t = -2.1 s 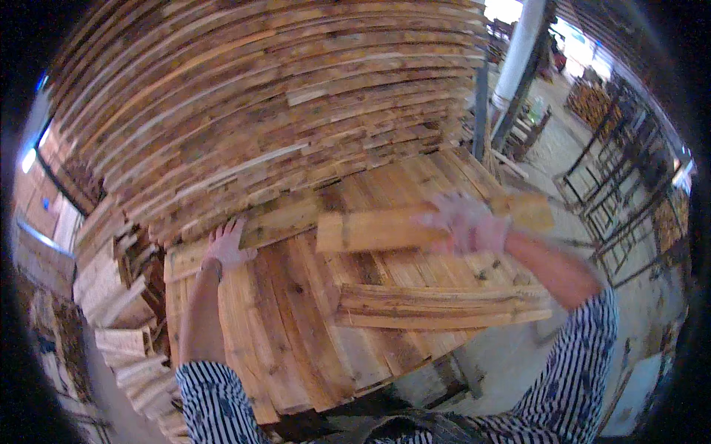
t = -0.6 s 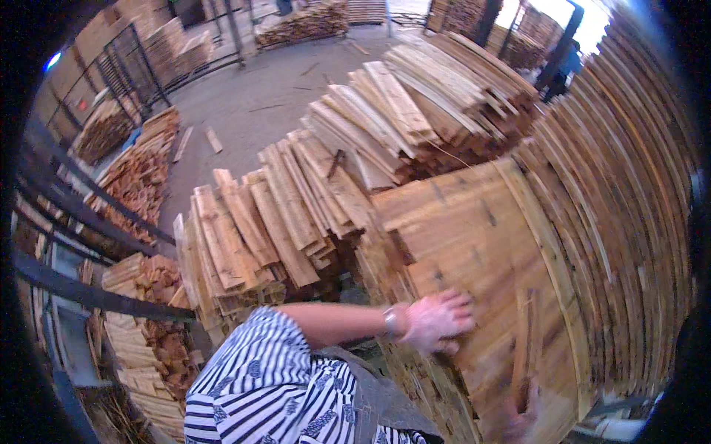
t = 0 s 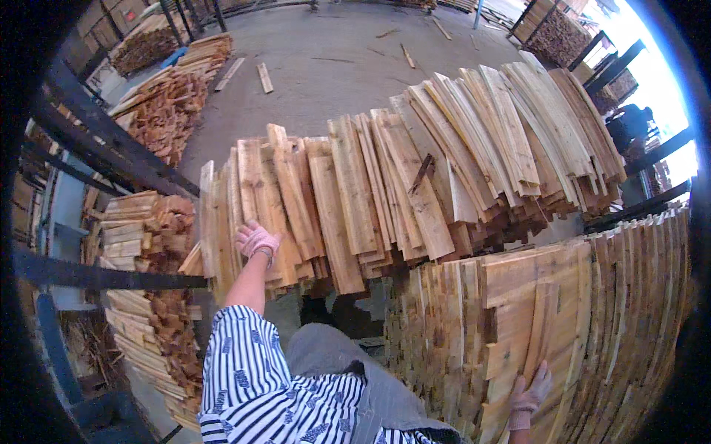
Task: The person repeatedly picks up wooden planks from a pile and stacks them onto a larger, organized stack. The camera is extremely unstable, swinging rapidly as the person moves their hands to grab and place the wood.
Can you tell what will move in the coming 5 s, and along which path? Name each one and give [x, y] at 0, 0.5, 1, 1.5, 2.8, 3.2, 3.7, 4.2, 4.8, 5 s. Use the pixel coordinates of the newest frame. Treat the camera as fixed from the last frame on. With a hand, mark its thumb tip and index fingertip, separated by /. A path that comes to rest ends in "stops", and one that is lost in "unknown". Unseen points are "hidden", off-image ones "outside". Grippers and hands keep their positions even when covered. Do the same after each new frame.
narrow brown wooden plank: [538, 344] [532, 349] [540, 381] [500, 426] outside outside stops
wide pale knotted plank: [258, 211] [274, 206] [554, 314] [514, 348] [509, 365] [523, 342] stops
left hand: [277, 235]/[246, 220] [272, 235]/[254, 220] [455, 286]/[507, 241] [494, 345]/[524, 334] [491, 369]/[524, 360] [364, 301]/[368, 283] [357, 230]/[355, 228] [356, 213]/[362, 222] [351, 208]/[346, 206] [323, 191]/[332, 197]
right hand: [522, 379]/[547, 363] [517, 382]/[545, 366] [522, 412]/[547, 400] outside/[507, 439] outside [393, 339]/[384, 328] [440, 254]/[427, 247] [425, 247]/[409, 247] [421, 254]/[408, 246] [391, 253]/[384, 251]

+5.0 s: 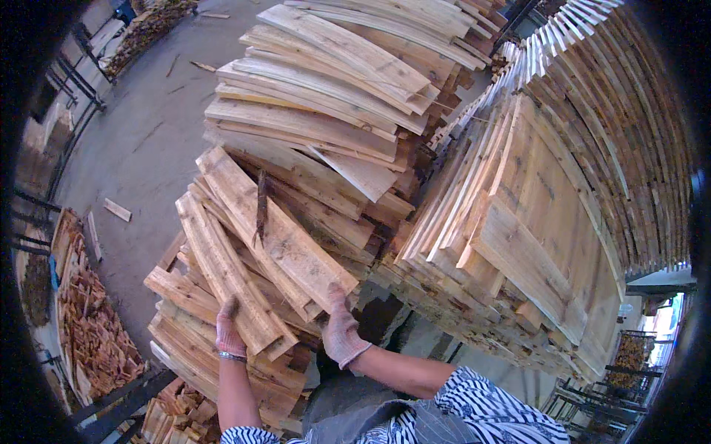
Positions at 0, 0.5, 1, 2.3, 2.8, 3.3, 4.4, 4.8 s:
bundle of wooden planks: [261, 246] [259, 230] [251, 234] [259, 242] [258, 248] [264, 279] [295, 312] [274, 278]
left hand: [232, 297]/[244, 287] [262, 272]/[272, 261] [273, 276]/[274, 269] [242, 305]/[250, 297] [223, 304]/[237, 292] [238, 332]/[245, 322] [267, 347]/[277, 334] [297, 265]/[301, 253]
right hand: [339, 287]/[331, 283] [355, 291]/[357, 290] [300, 241]/[318, 205] [322, 259]/[341, 248] [307, 258]/[329, 253] [310, 302]/[328, 291] [327, 335]/[313, 313] [331, 329]/[309, 281]

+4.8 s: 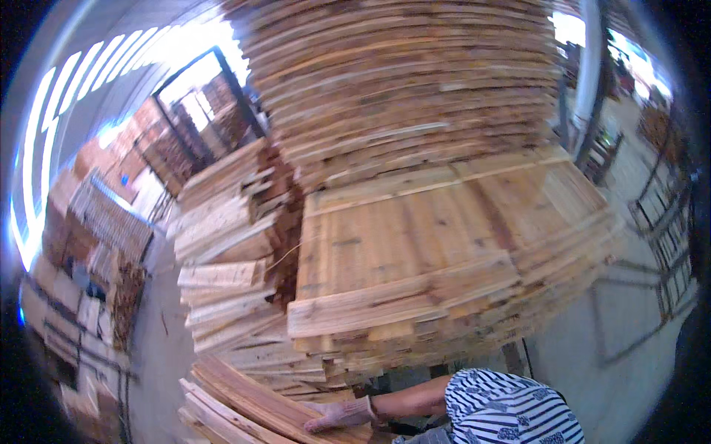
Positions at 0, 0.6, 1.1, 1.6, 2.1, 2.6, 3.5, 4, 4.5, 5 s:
bundle of wooden planks: [256, 413] [422, 263] [494, 231] [478, 232] [452, 241] [421, 247] [452, 241] [454, 234] [451, 244] [453, 236]
left hand: [280, 404]/[290, 397] [359, 278]/[364, 271] [397, 239]/[408, 241] [395, 254]/[356, 230] [339, 258]/[311, 251] [324, 259]/[302, 251] [307, 258]/[300, 262] [330, 255]/[314, 246] stops
right hand: [306, 426]/[296, 409] [483, 253]/[468, 228] [559, 213]/[553, 199] [477, 234]/[489, 198] [448, 234]/[454, 205] [390, 239]/[401, 217] [432, 221]/[445, 188] [483, 212]/[493, 179] [428, 221]/[443, 200] [472, 223]/[482, 197]

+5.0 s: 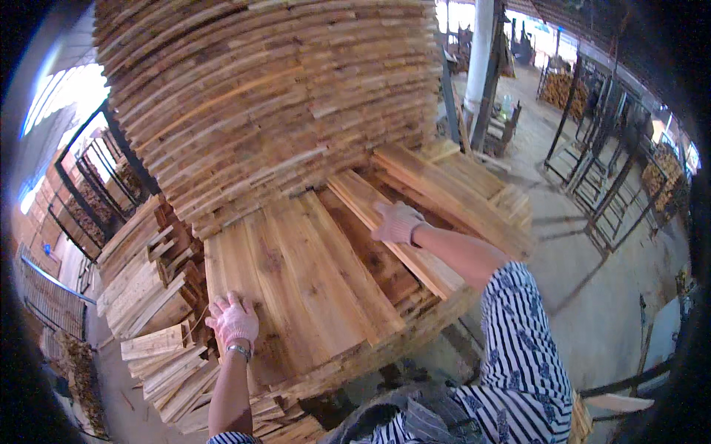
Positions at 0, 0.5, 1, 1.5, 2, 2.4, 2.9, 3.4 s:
bundle of wooden planks: [355, 255] [366, 252] [375, 245] [378, 240] [384, 250] [381, 250] [379, 239] [397, 240]
left hand: [245, 300]/[227, 294] [240, 303]/[224, 297] [237, 306]/[221, 300] [233, 308]/[219, 302] [231, 307]/[214, 299] stops
right hand: [372, 238]/[377, 210] [375, 232]/[383, 212] [439, 204]/[435, 175] [468, 194]/[461, 163] [427, 213]/[425, 187] [454, 200]/[453, 180] [464, 187]/[468, 179] [491, 303]/[490, 277]

